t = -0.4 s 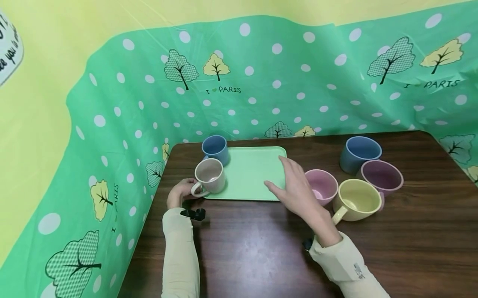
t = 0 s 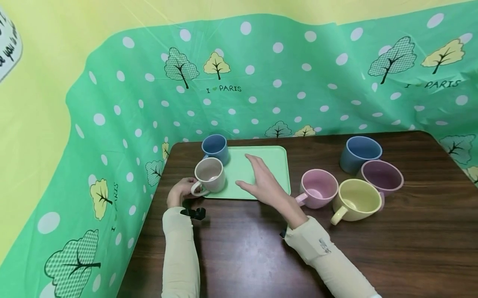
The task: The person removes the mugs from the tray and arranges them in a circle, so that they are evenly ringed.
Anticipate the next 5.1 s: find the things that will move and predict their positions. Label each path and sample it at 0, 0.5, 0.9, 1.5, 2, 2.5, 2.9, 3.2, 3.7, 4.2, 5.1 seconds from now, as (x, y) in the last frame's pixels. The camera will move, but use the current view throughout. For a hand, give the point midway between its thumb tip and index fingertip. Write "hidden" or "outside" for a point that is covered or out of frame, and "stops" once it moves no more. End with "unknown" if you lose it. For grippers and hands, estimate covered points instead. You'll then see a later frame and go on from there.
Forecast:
beige mug: (211, 175) (211, 175) (210, 175) (209, 178) (216, 178) (234, 164) (257, 150) (272, 147) (294, 150) (303, 156) (303, 159)
right hand: (249, 167) (227, 170) (221, 169) (216, 177) (222, 175) (240, 155) (264, 140) (280, 135) (301, 139) (311, 145) (312, 157)

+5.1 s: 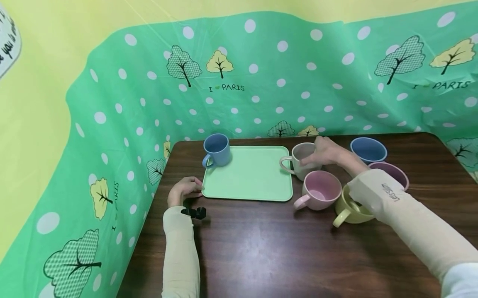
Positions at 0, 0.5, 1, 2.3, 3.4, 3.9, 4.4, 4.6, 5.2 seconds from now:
blue mug: (217, 150) (217, 150) (217, 150) (217, 150) (217, 150) (220, 152) (222, 154) (223, 156) (227, 160)
right hand: (316, 158) (320, 162) (320, 161) (249, 132) (238, 145) (233, 145) (231, 149) stops

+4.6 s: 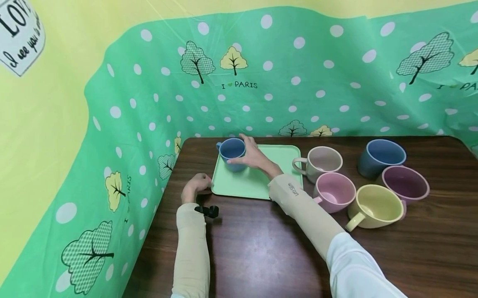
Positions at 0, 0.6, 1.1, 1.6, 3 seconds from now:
blue mug: (234, 154) (238, 158) (260, 141) (287, 132) (339, 142)
right hand: (241, 146) (243, 149) (267, 130) (295, 119) (346, 129)

